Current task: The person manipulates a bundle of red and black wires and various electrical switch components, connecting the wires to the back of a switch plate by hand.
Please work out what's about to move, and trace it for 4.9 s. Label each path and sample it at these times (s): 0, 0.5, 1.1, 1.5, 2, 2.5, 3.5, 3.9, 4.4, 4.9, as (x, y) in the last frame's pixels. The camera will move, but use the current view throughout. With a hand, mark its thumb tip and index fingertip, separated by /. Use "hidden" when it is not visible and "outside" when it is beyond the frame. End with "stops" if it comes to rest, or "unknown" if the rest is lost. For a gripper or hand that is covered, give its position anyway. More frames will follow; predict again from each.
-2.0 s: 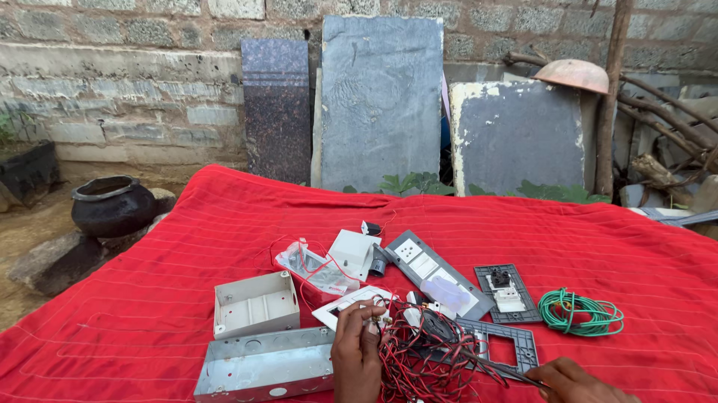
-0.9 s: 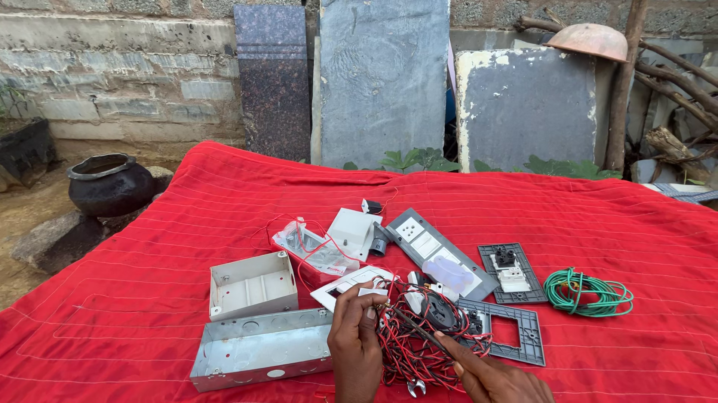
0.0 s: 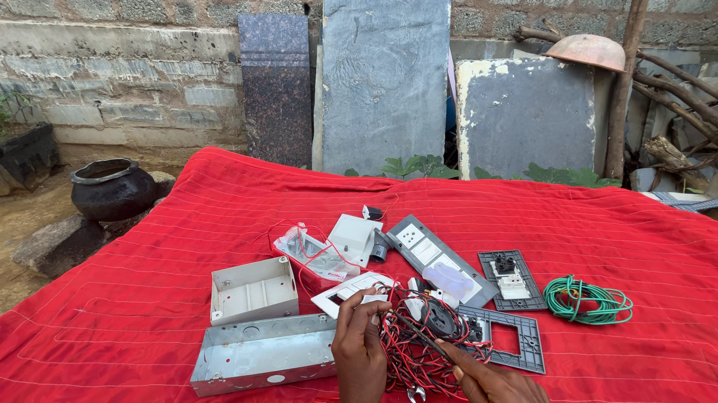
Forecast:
small white two-pin socket: (375, 301) (378, 303) (414, 312) (423, 321) (425, 332) (438, 323) (440, 330) (436, 325) (434, 315) (445, 321)
long screwdriver: (433, 344) (436, 347) (453, 325) (450, 327) (451, 319) (463, 320) (472, 323) (474, 323) (478, 327) (489, 324)
left hand: (374, 312)/(385, 305) (375, 316)/(389, 309) (409, 329)/(424, 320) (418, 339)/(434, 325) (422, 340)/(430, 315) (431, 344)/(436, 316) (433, 339)/(428, 317) (428, 331)/(420, 311) (418, 325)/(407, 299) (429, 337)/(420, 305)
right hand: (459, 372)/(445, 338) (459, 371)/(452, 348) (440, 347)/(445, 329) (443, 342)/(446, 335) (442, 340)/(442, 343) (440, 343)/(438, 332) (457, 334)/(447, 319) (461, 344)/(452, 313) (455, 329)/(456, 316) (462, 331)/(458, 314)

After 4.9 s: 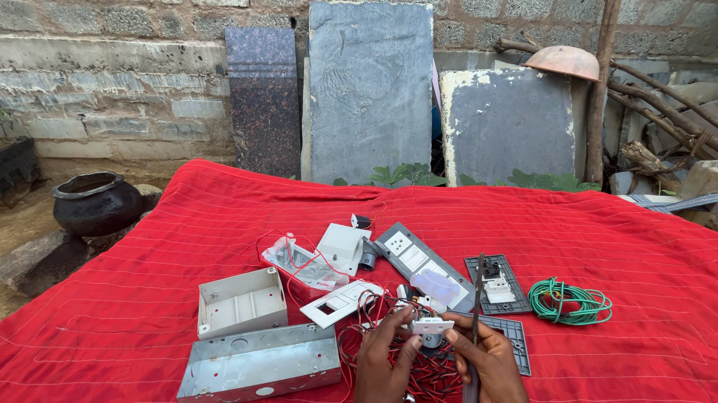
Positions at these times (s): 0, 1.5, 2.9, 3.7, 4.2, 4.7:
long screwdriver: (475, 327) (464, 330) (458, 327) (455, 328) (463, 332) (468, 332)
left hand: (416, 342)/(407, 311) (421, 345)/(421, 321) (420, 341)/(419, 327) (428, 350)/(421, 328) (420, 344)/(403, 312) (418, 343)/(408, 320)
right hand: (449, 335)/(445, 319) (447, 340)/(439, 338) (456, 328)/(442, 346) (450, 329)/(438, 340) (446, 337)/(439, 332) (443, 339)/(440, 333)

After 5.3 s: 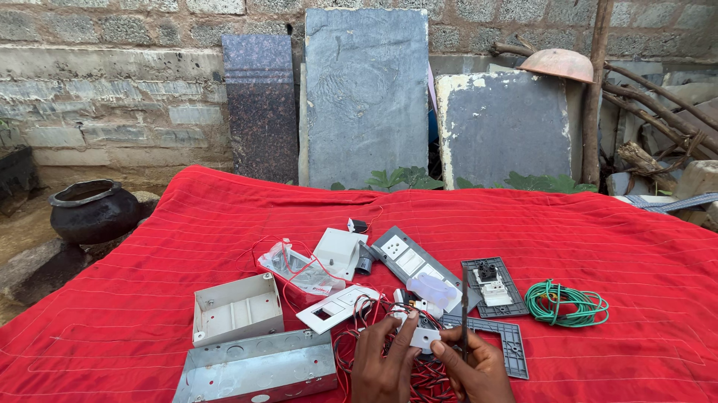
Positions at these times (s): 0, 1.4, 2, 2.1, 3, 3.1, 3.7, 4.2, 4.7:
small white two-pin socket: (422, 337) (420, 334) (412, 332) (394, 323) (369, 314) (369, 314) (368, 315) (374, 318) (409, 331)
long screwdriver: (464, 336) (462, 334) (454, 332) (444, 330) (420, 352) (420, 352) (419, 355) (438, 336) (460, 346)
left hand: (416, 351)/(413, 317) (420, 350)/(415, 329) (411, 347)/(409, 326) (392, 333)/(394, 318) (363, 322)/(367, 295) (364, 322)/(368, 295) (361, 324)/(365, 299) (367, 326)/(371, 301) (405, 344)/(412, 317)
right hand: (437, 346)/(436, 341) (437, 348)/(434, 338) (439, 345)/(431, 340) (442, 345)/(433, 334) (439, 378)/(429, 346) (440, 378)/(429, 346) (435, 378)/(427, 348) (443, 356)/(438, 346) (433, 352)/(435, 344)

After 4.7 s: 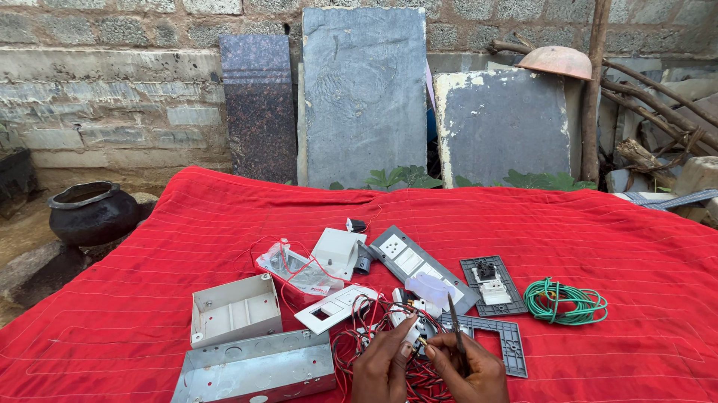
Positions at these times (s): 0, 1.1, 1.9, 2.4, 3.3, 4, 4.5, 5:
small white two-pin socket: (408, 330) (395, 331) (388, 329) (394, 335) (382, 327) (419, 344) (434, 337) (441, 333)
round dark grey ceiling rose: (421, 335) (421, 335) (435, 325) (442, 324) (432, 317) (420, 330) stops
left hand: (404, 344)/(411, 317) (394, 349)/(391, 319) (391, 346)/(380, 311) (395, 351)/(387, 326) (381, 340)/(375, 309) (413, 359)/(411, 323) (415, 349)/(407, 321) (416, 348)/(420, 336)
right hand: (432, 352)/(434, 343) (469, 344)/(477, 332) (455, 322)/(445, 320) (477, 319)/(458, 317) (439, 334)/(439, 324) (444, 344)/(433, 325) (455, 338)/(444, 327) (466, 333)/(453, 325)

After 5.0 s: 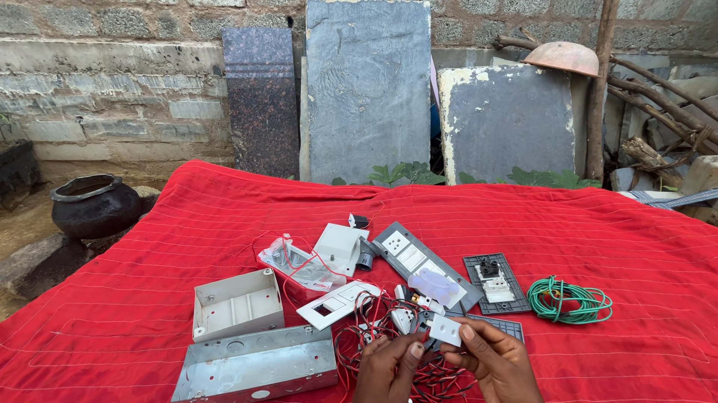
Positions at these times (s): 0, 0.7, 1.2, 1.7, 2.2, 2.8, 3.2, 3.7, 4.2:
bundle of red and black wires: (429, 369) (429, 369) (419, 362) (412, 330) (396, 327) (473, 319) (585, 308) (679, 322) (630, 340)
small white two-pin socket: (445, 330) (446, 329) (448, 313) (474, 308) (453, 314) (539, 284) (601, 263) outside (640, 284)
round dark grey ceiling rose: (426, 327) (426, 327) (426, 327) (426, 327) (426, 327) (426, 327) (426, 327) (391, 333) (394, 341)
left hand: (421, 344)/(425, 333) (416, 353)/(414, 338) (385, 393)/(396, 337) (374, 343)/(373, 319) (368, 325)/(363, 316) (487, 387)/(466, 328) (418, 396)/(422, 374) (404, 371)/(401, 320) outside
right hand: (470, 331)/(457, 323) (466, 337)/(463, 320) (461, 321)/(458, 312) (484, 319)/(493, 289) (465, 348)/(461, 304) (480, 341)/(502, 284) (594, 324)/(636, 291) (653, 342)/outside (608, 349)/(692, 315)

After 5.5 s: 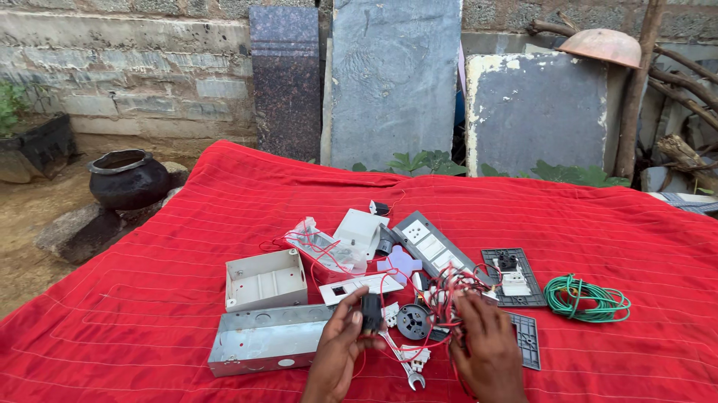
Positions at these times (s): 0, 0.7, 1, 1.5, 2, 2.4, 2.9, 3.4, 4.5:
bundle of red and black wires: (460, 305) (460, 331) (457, 340) (458, 346) (452, 346) (452, 349) (452, 349) (463, 344) (427, 306)
small white two-pin socket: hidden (475, 325) (475, 325) (476, 324) (473, 322) (445, 316) (451, 311) (479, 304) hidden
black bulb holder: (370, 312) (396, 300) (392, 315) (384, 318) (401, 318) (416, 318) (391, 326) (384, 335) hidden
left hand: (359, 314)/(367, 290) (396, 314)/(391, 276) (405, 334)/(392, 293) (397, 332)/(381, 299) (411, 334)/(398, 300) (426, 336)/(414, 299) (387, 342)/(386, 318) (451, 364)/(413, 324) (413, 323)/(391, 302)
right hand: (454, 338)/(459, 294) (427, 369)/(425, 310) (418, 386)/(420, 326) (484, 329)/(491, 303) (458, 327)/(478, 295) (483, 317)/(475, 312) (462, 322)/(461, 309) (495, 309)/(488, 302) (504, 306)/(501, 283)

